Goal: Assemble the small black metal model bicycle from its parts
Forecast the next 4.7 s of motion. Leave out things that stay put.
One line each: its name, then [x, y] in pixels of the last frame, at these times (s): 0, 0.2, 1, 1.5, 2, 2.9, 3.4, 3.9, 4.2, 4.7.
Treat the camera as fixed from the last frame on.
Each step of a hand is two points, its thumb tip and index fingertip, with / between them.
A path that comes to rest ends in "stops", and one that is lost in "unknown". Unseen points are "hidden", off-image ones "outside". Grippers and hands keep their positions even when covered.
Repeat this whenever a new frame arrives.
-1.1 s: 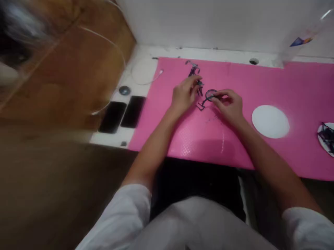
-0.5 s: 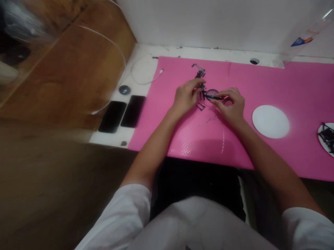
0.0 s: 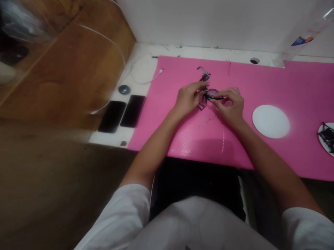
left hand: [207, 90]/[210, 86] [206, 91]/[210, 87] [205, 88]/[207, 84] [203, 88]/[206, 83] [205, 89]/[207, 84] [204, 89]/[206, 85] [199, 91]/[205, 85] [202, 92]/[208, 87] [201, 92]/[209, 87] [202, 95]/[211, 90]
right hand: [209, 99]/[214, 98] [210, 99]/[214, 99] [214, 94]/[216, 92] [214, 95]/[215, 92] [232, 91]/[219, 92] [217, 96]/[211, 97] [215, 97]/[209, 99] [213, 98]/[208, 99] [212, 99]/[208, 98] [210, 100]/[209, 99]

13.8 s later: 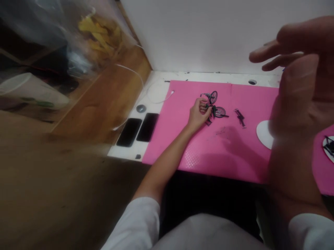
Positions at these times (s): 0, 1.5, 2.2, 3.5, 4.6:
small black screwdriver: [222, 115] [219, 115] [220, 116] [223, 108] [222, 110]
right hand: [322, 59]/[281, 27] [213, 116]/[210, 107] [213, 116]/[210, 108] [217, 112]/[216, 106] [219, 111]/[217, 110]

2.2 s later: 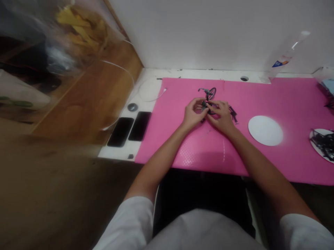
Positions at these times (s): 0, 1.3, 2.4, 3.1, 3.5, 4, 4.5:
small black screwdriver: [213, 112] [216, 105] [215, 106] stops
right hand: [206, 113]/[203, 104] [210, 109]/[210, 102] [212, 107]/[211, 107] stops

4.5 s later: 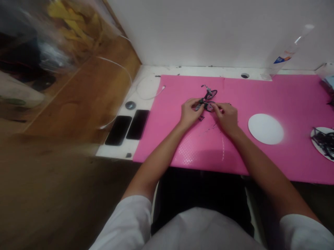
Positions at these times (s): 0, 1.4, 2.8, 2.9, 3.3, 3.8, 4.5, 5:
right hand: [212, 105]/[211, 106] [213, 104]/[212, 104] [211, 105]/[210, 104] [212, 105]/[210, 107] [215, 103]/[215, 112] [213, 104]/[216, 111] [212, 104]/[216, 111] [210, 106]/[214, 108]

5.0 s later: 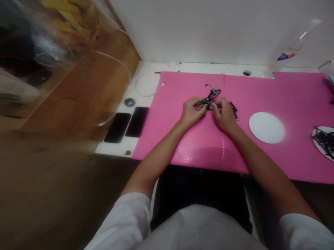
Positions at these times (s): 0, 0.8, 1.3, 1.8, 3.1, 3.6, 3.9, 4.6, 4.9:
black metal model bicycle: [209, 99] [209, 98] [200, 92] [206, 95] [207, 97] [206, 96] [204, 95] [206, 97] [206, 97]
left hand: [205, 105]/[207, 100] [205, 105]/[208, 100] [199, 96]/[197, 92] [202, 97]/[199, 95] [208, 107]/[206, 101] [208, 106]/[205, 99] [206, 104]/[202, 99] [206, 102]/[204, 99] [207, 103]/[205, 99]
right hand: [211, 104]/[214, 107] [212, 103]/[215, 108] [211, 104]/[214, 110] [205, 107]/[211, 102] [217, 101]/[215, 100] [216, 101]/[216, 101] [215, 101]/[215, 98] [213, 104]/[214, 105] [213, 103]/[213, 105]

